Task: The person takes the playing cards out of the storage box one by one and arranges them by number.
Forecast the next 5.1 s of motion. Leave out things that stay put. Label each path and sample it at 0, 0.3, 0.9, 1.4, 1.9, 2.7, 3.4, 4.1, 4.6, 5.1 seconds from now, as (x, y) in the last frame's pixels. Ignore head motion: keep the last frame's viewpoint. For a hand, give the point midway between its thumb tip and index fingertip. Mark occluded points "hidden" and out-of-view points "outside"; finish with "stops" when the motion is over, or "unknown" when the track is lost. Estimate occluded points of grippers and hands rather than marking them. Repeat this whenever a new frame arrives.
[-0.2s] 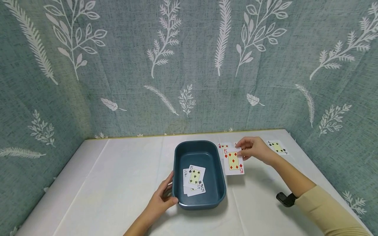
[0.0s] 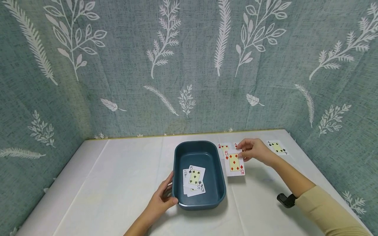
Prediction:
five of diamonds playing card: (234, 163) (233, 165) (233, 169) (232, 171) stops
right hand: (232, 152) (231, 155) (229, 159) (229, 162) (229, 164) (227, 159) (220, 151) (207, 154) (195, 161) (189, 169)

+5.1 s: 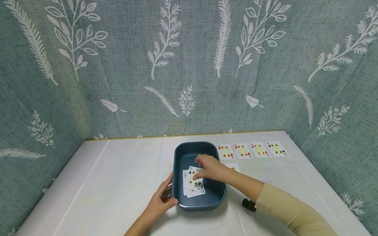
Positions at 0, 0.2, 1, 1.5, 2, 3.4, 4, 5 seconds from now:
five of spades playing card: (195, 178) (195, 178) (194, 178) (190, 179) (189, 174) (223, 162) (239, 163) (254, 168)
right hand: (189, 170) (189, 171) (191, 175) (188, 171) (187, 165) (220, 152) (236, 153) (250, 159)

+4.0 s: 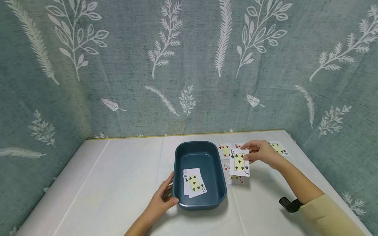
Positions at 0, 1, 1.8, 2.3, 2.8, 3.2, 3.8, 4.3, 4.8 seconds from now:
five of spades playing card: (240, 163) (255, 168) (253, 171) stops
right hand: (237, 153) (250, 159) (246, 163) (246, 164) (246, 165) (243, 160) (234, 156) (223, 156) (211, 158)

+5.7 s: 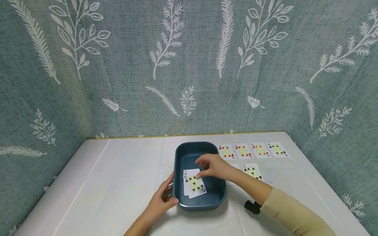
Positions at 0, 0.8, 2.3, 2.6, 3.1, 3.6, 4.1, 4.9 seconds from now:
five of clubs playing card: (195, 184) (195, 184) (192, 182) (192, 178) (196, 174) (205, 171) (220, 167) (244, 169)
right hand: (191, 170) (188, 180) (187, 173) (189, 169) (194, 164) (203, 161) (217, 158) (240, 158)

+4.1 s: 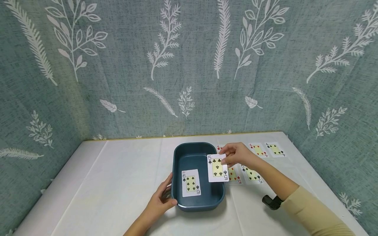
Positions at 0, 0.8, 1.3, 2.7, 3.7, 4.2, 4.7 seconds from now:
five of clubs playing card: (218, 168) (242, 168) (253, 168) (270, 172) stops
right hand: (215, 159) (238, 158) (249, 159) (265, 163) (264, 165) (264, 164) (255, 159)

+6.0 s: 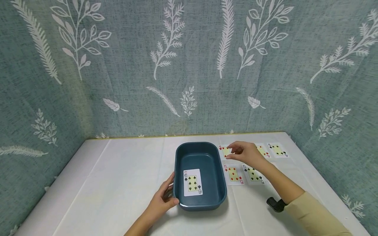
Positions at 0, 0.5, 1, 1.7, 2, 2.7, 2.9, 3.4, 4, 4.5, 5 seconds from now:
six of spades playing card: (193, 183) (193, 183) (193, 183) (193, 183) (193, 182) (193, 181) (192, 181) (191, 178) (202, 177) (214, 179) (229, 185)
right hand: (222, 152) (208, 154) (196, 161) (188, 173) (190, 176) (189, 175) (189, 172) (188, 168) (200, 166) (212, 168) (228, 173)

